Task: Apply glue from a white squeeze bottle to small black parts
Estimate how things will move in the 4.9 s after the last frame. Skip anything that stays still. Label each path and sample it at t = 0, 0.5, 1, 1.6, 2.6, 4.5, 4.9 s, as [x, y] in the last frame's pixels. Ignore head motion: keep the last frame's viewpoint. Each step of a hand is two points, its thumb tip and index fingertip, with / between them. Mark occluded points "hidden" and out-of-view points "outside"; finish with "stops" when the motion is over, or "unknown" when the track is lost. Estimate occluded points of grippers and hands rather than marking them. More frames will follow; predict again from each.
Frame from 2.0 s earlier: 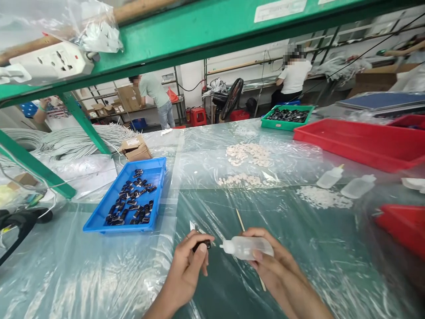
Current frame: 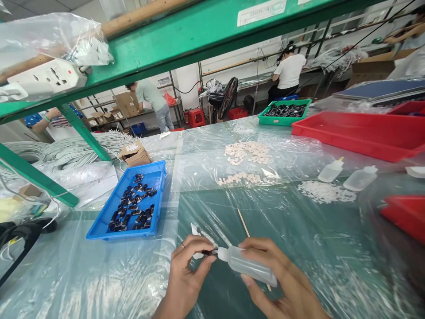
white squeeze glue bottle: [247, 264] [248, 265] [249, 265] [252, 268] [252, 265] [256, 216] [256, 216]
right hand: [245, 272]/[240, 258] [244, 272]/[240, 257] [247, 273]/[242, 257] [250, 275]/[245, 258] [250, 274]/[245, 255] [261, 169]/[260, 170] [245, 237]/[243, 238]

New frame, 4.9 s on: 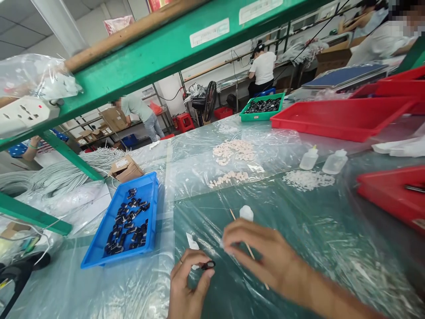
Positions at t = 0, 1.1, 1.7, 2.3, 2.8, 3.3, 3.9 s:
small black part: [207, 265] [217, 281] [218, 287] [212, 291] [219, 305] [221, 309] [215, 288]
small pale insert: [222, 245] [225, 282] [224, 284] [218, 291] hidden hidden hidden
left hand: [212, 268]/[210, 264] [222, 281]/[223, 281] [232, 291]/[231, 288] [226, 296]/[218, 296] [233, 304]/[231, 313] [234, 304]/[229, 308] [229, 286]/[218, 281]
right hand: [231, 244]/[229, 245] [231, 288]/[228, 294] [229, 287]/[229, 294] [273, 209]/[269, 212] [299, 192]/[302, 188] [308, 194]/[310, 190] [259, 231]/[257, 232]

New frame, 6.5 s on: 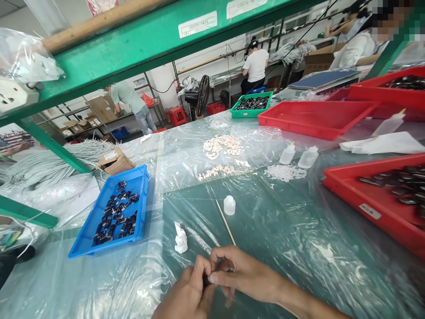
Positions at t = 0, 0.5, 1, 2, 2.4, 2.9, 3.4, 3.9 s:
small black part: hidden hidden hidden hidden [204, 279] [208, 287] [210, 292] [205, 279]
small translucent white piece: [211, 279] hidden hidden [209, 277] [210, 282] [213, 292] [217, 299] [212, 286]
right hand: [210, 279]/[214, 276] [212, 282]/[214, 275] [208, 280]/[210, 280] [213, 283]/[214, 284] [214, 289]/[216, 292] [216, 295]/[218, 295] [220, 303]/[216, 300] [213, 288]/[216, 290]

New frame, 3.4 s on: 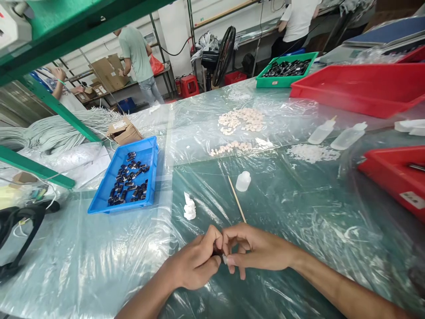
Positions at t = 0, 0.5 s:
small black part: [218, 253] [213, 242]
small translucent white piece: [225, 259] [220, 248]
left hand: [218, 257]/[221, 254] [217, 248]/[216, 246]
right hand: [228, 262]/[224, 259] [222, 250]/[224, 251]

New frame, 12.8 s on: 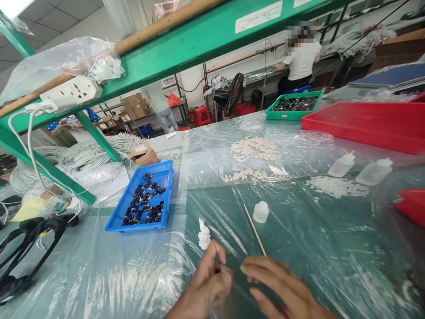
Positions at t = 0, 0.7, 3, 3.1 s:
left hand: [232, 269]/[224, 265] [154, 191]/[150, 190] [204, 251]/[211, 242] [210, 253]/[214, 251]
right hand: [249, 288]/[238, 268] [287, 222]/[278, 213] [233, 258]/[225, 244] [226, 259]/[224, 250]

